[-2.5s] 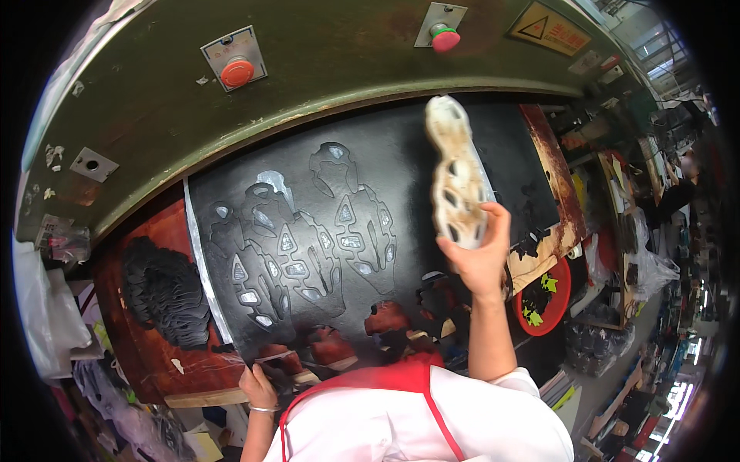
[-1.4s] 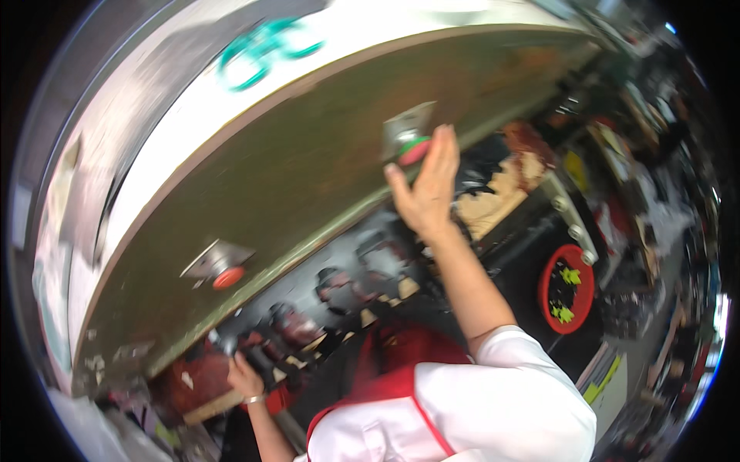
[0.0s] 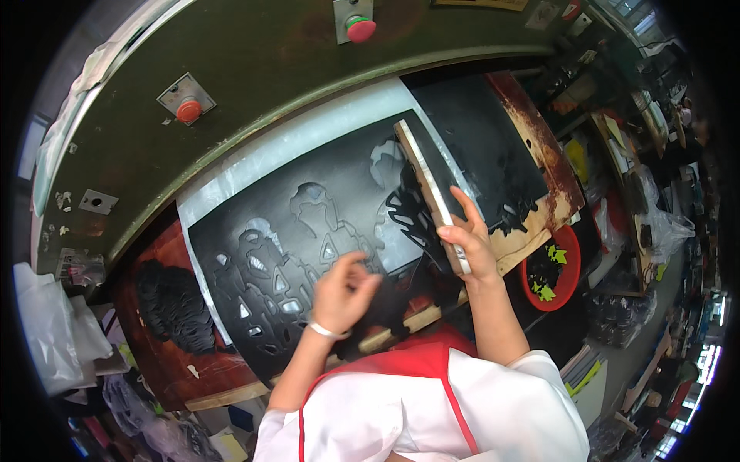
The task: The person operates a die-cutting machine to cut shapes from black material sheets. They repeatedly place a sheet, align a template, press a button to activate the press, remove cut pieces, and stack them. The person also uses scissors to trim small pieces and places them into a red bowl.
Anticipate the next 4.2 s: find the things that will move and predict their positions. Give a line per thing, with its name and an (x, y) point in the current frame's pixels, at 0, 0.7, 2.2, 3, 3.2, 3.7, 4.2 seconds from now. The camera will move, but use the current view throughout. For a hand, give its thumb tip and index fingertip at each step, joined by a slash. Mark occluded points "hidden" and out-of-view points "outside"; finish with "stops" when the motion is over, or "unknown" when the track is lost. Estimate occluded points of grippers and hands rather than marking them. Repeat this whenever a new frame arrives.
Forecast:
sole-shaped cutting die: (431, 196) (515, 194) (513, 206) stops
black material sheet: (318, 237) (318, 237) (325, 273) (318, 277) (312, 281) (308, 268) (329, 251)
bunch of black cut pieces: hidden (359, 186) (122, 189) (121, 183) (103, 234) (243, 298) (49, 331)
left hand: (368, 282)/(356, 260) (350, 172)/(345, 179) (102, 164)/(110, 148) (35, 188)/(43, 177) (65, 215)/(72, 200) (283, 337)/(281, 329) unknown
right hand: (436, 236)/(449, 191) (496, 237)/(522, 210) (369, 323)/(373, 312) (356, 335)/(352, 318) (331, 354)/(326, 341) (313, 339)/(322, 343) (308, 328)/(315, 323)

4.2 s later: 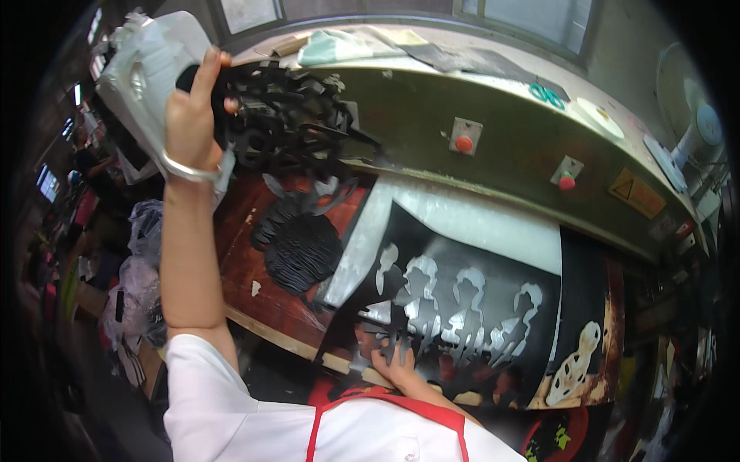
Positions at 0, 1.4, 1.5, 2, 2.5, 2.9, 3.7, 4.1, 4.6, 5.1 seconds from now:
black material sheet: (445, 312) (441, 307) (441, 307) (437, 315) (488, 451) outside outside (172, 428) (210, 432) (210, 432)
bunch of black cut pieces: (283, 115) (304, 243) (302, 241) hidden hidden hidden hidden hidden hidden hidden
left hand: (234, 58)/(251, 69) (342, 262)/(338, 247) (341, 269)/(339, 246) (318, 284)/(314, 272) (524, 336)/(520, 333) outside unknown
right hand: (377, 349)/(383, 351) (460, 375)/(461, 365) (497, 369)/(500, 361) (529, 370)/(536, 368) outside outside (195, 461)/(193, 459) (134, 392)/(134, 379) (263, 450)/(264, 444) outside/(261, 461)

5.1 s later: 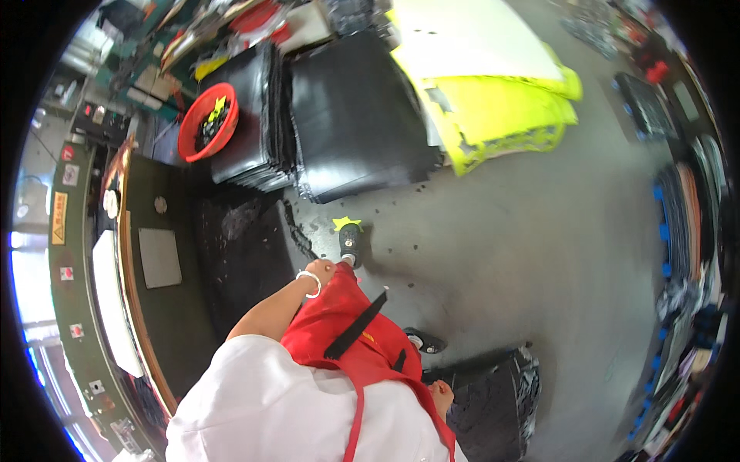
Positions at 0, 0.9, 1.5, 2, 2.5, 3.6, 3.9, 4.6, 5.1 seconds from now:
black material sheet: (358, 115) (331, 107) (269, 82) (165, 294) (69, 296) (150, 290) (159, 297) stops
left hand: (336, 267)/(335, 270) (328, 172)/(322, 178) (198, 150)/(189, 151) (127, 376)/(125, 373) (49, 350)/(44, 334) (131, 348)/(133, 354) (147, 366)/(149, 376) (153, 376)/(159, 386) (152, 378)/(158, 388)
right hand: (434, 384)/(435, 380) (425, 312)/(431, 309) (402, 94)/(413, 85) (203, 223)/(202, 226) (132, 265)/(136, 270) (112, 220)/(111, 216) (128, 222)/(130, 213) (137, 212)/(123, 194) (111, 186)/(120, 198)

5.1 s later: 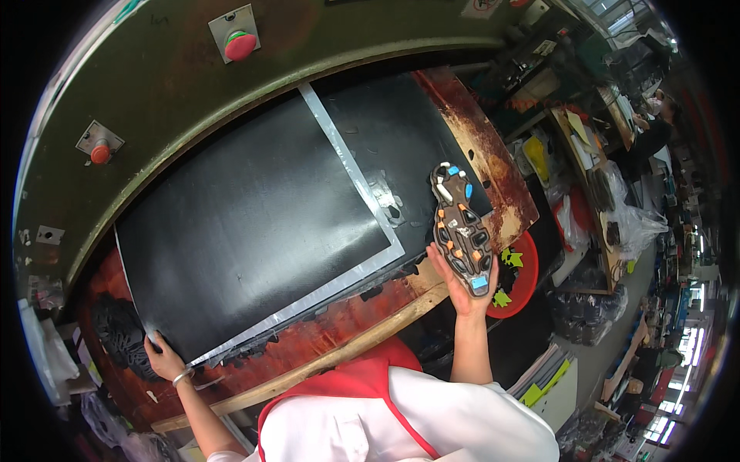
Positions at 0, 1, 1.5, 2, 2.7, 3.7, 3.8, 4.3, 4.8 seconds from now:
sole-shaped cutting die: (460, 229) (206, 258) (211, 272) (211, 272) (211, 272) (262, 325) (266, 324) (304, 342) (316, 376)
black material sheet: (254, 231) (301, 308) stops
red wooden sliding press table: (318, 283) (318, 283) (253, 310) (269, 306) (268, 306) (292, 362) stops
left hand: (154, 332)/(146, 334) (176, 334)/(159, 326) (177, 336)/(158, 323) (207, 375)/(202, 369) (210, 376)/(210, 374) (263, 418)/(245, 411) (267, 418)/(248, 412) (276, 423)/(278, 415) (282, 425)/(283, 420)
right hand: (500, 253)/(461, 229) (199, 326)/(177, 284) (204, 308)/(200, 261) (359, 218)/(473, 210) (346, 353)/(351, 348) (276, 442)/(259, 388) (278, 441)/(260, 389) (313, 447)/(306, 400) outside/(336, 434)

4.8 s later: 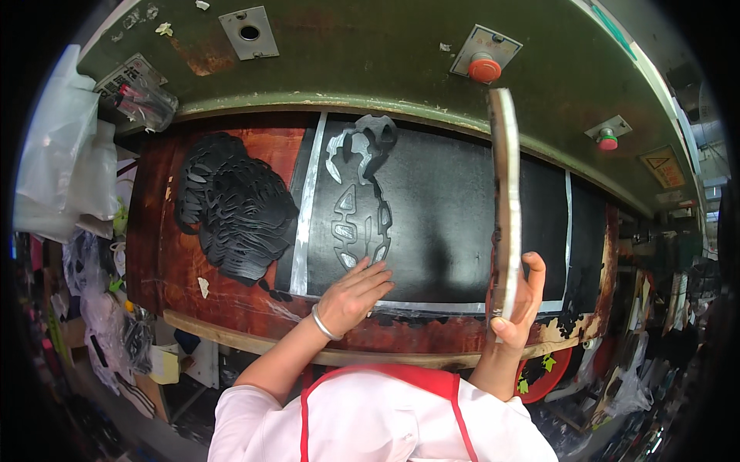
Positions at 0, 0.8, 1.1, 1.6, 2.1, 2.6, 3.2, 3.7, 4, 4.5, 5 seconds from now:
sole-shaped cutting die: (504, 208) (420, 157) (420, 157) (420, 157) (420, 157) (431, 199) (481, 213) (468, 194) (463, 175) stops
red wooden sliding press table: (376, 271) (380, 260) (393, 231) (401, 207) (401, 223) (384, 267) (384, 267) (404, 255) (400, 235) (410, 219) (399, 249)
left hand: (375, 294)/(389, 283) (342, 275)/(349, 266) (353, 242)/(355, 233) (348, 193)/(351, 188) (352, 253)/(354, 251) (376, 270)/(379, 258) (424, 293)/(431, 271) (405, 267)/(414, 251) (385, 243)/(387, 235) (380, 213)/(377, 212) (381, 276)/(374, 280)
right hand: (494, 321)/(525, 249) (443, 222)/(486, 185) (584, 133)/(617, 151) (535, 183)/(566, 177) (481, 235)/(484, 228) (427, 271)/(464, 211) (467, 278)/(504, 236) (467, 222)/(511, 183) (552, 130)/(603, 141) (516, 193)/(549, 180) (494, 247)/(500, 237)

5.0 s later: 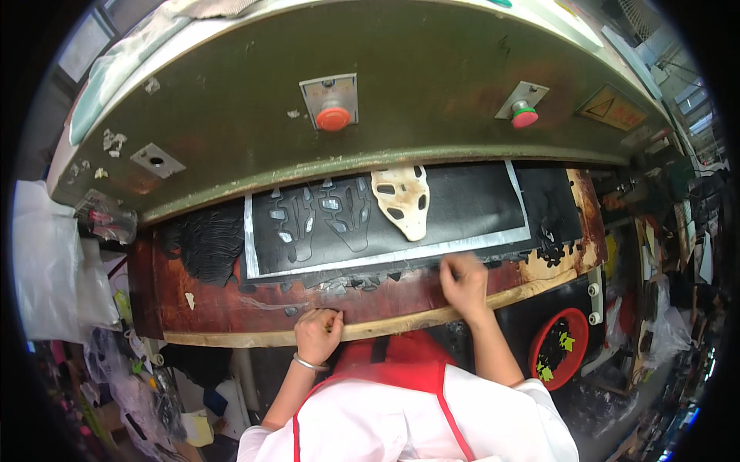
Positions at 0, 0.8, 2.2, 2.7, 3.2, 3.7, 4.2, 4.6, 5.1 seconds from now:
sole-shaped cutting die: (401, 199) (453, 236) (544, 326) (489, 327) (477, 331) (475, 341) (480, 349) (476, 347) (468, 349)
red wooden sliding press table: (370, 271) (388, 283) stops
left hand: (342, 314)/(337, 319) (411, 332)/(419, 309) (368, 301)/(372, 296) (444, 303)/(449, 292) (444, 311)/(459, 292) (460, 323)/(476, 297) (484, 325)/(498, 320) (478, 324)/(485, 318) (466, 328)/(478, 326)
right hand: (439, 264)/(443, 254) (460, 291)/(480, 240) (575, 362)/(550, 327) (548, 365)/(487, 350) (546, 366)/(481, 350) (541, 392)/(488, 354) (536, 397)/(487, 360) (544, 395)/(488, 360) (544, 390)/(490, 356)

